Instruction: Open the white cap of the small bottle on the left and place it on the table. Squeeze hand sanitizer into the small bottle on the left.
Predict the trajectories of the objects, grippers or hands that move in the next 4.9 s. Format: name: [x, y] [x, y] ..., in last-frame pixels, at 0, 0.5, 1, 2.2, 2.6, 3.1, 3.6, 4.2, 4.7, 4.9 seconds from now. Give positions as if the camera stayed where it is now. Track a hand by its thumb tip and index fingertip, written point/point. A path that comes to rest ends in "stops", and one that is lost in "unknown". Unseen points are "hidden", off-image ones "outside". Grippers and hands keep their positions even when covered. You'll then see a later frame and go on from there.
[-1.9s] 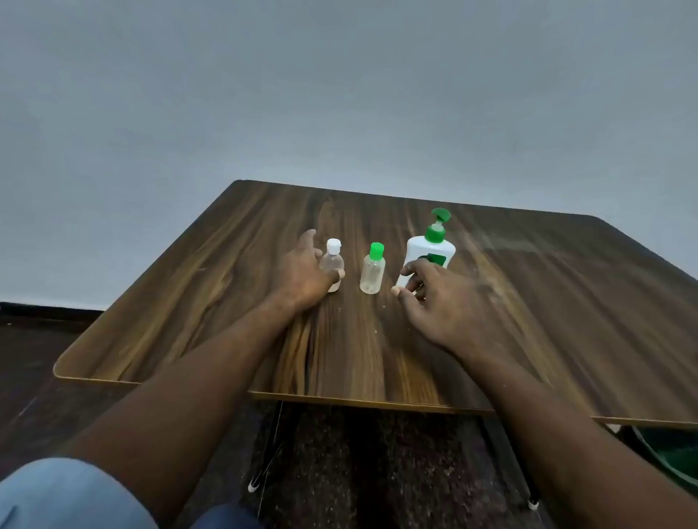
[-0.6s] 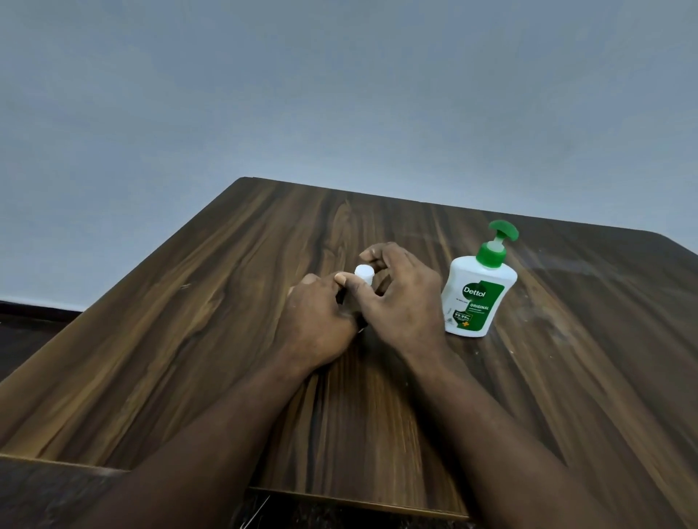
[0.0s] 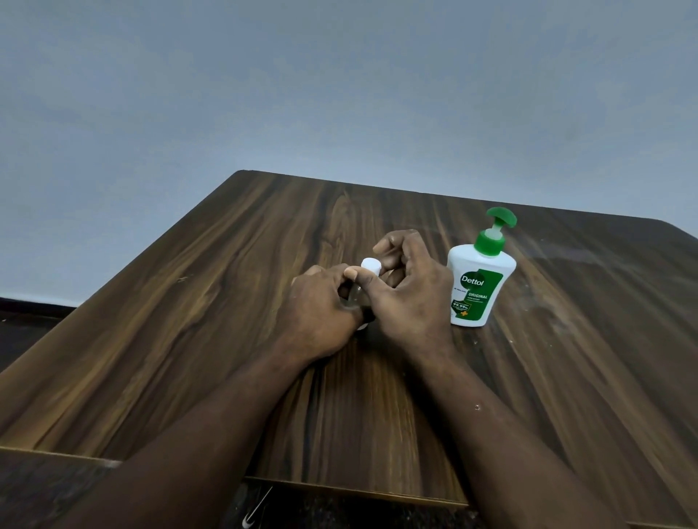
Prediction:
small clear plastic bottle: [360, 297] [363, 298] [361, 300] [361, 298] [363, 295] [318, 263] [313, 262] [323, 264] [340, 265] [350, 274]
white bottle cap: [371, 267] [371, 267] [371, 267] [371, 268] [381, 259] [374, 260] [336, 308] [344, 297] hidden hidden
left hand: [371, 304]/[362, 286] [372, 307]/[367, 294] [369, 303]/[369, 286] [373, 304]/[367, 292] [379, 307]/[361, 299] [338, 261]/[318, 257] [332, 262]/[313, 258] [339, 265]/[319, 259] [359, 270]/[338, 262] [369, 280]/[345, 284]
right hand: [352, 269]/[379, 252] [351, 271]/[379, 247] [359, 270]/[379, 245] [363, 274]/[375, 243] [385, 268]/[380, 239] [371, 263]/[385, 262] [332, 308]/[338, 304] [345, 296]/[354, 287] [391, 261]/[406, 255] [392, 279]/[427, 222]

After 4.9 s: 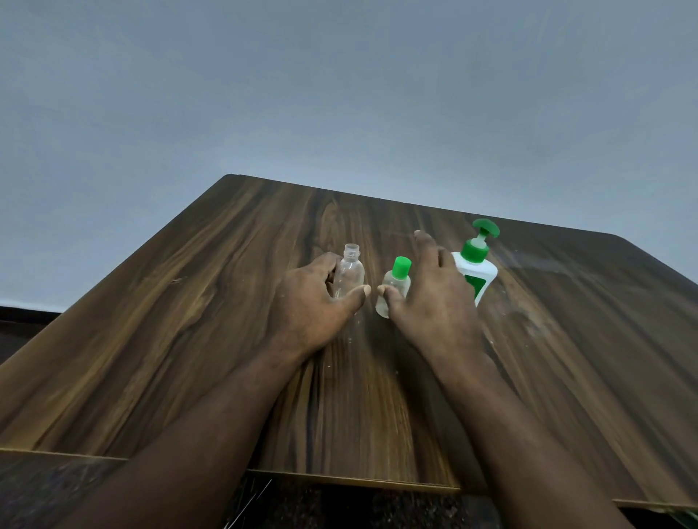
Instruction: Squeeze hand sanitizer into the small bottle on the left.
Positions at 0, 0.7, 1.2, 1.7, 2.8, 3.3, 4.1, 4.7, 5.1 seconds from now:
small clear plastic bottle: [348, 277] [348, 279] [437, 275] [426, 274] [448, 260] [444, 255] stops
small green-capped bottle: [394, 288] [392, 253] stops
left hand: [365, 283]/[343, 287] [368, 288]/[350, 272] [462, 286]/[431, 266] [451, 275]/[425, 263] [466, 254]/[438, 234] [454, 274]/[445, 223] [455, 259]/[438, 232] [446, 249]/[438, 224] [447, 255]/[443, 232]
right hand: [386, 282]/[418, 231] [400, 284]/[416, 270] [472, 274]/[480, 228] [454, 269]/[473, 236] [441, 271]/[486, 208] [443, 266]/[497, 209] [442, 263]/[487, 212] [440, 259]/[484, 211] [445, 259]/[482, 215]

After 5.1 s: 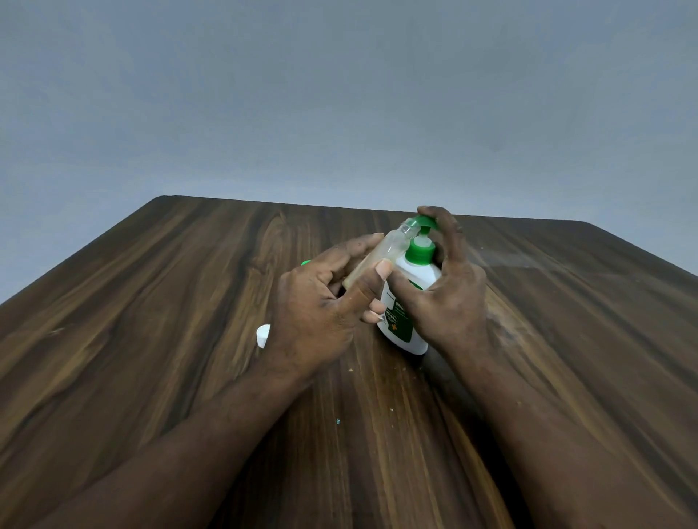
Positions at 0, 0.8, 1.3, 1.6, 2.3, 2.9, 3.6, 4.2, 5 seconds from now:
small clear plastic bottle: [377, 260] [382, 259] [388, 268] [388, 266] [387, 268] [386, 269] [384, 275] [386, 274] [390, 270]
left hand: [380, 264]/[377, 235] [364, 243]/[372, 237] [378, 257]/[381, 262] [376, 259]/[381, 257] [381, 264]/[385, 261] [389, 274]/[388, 263] [386, 272]/[387, 269] [385, 271]/[389, 270] [386, 265]/[391, 267]
right hand: [390, 268]/[424, 211] [383, 272]/[430, 201] [388, 265]/[421, 216] [388, 272]/[423, 209] [388, 269]/[419, 217] [389, 270]/[420, 215] [391, 272]/[416, 223] [388, 270]/[415, 219] [388, 268]/[421, 210]

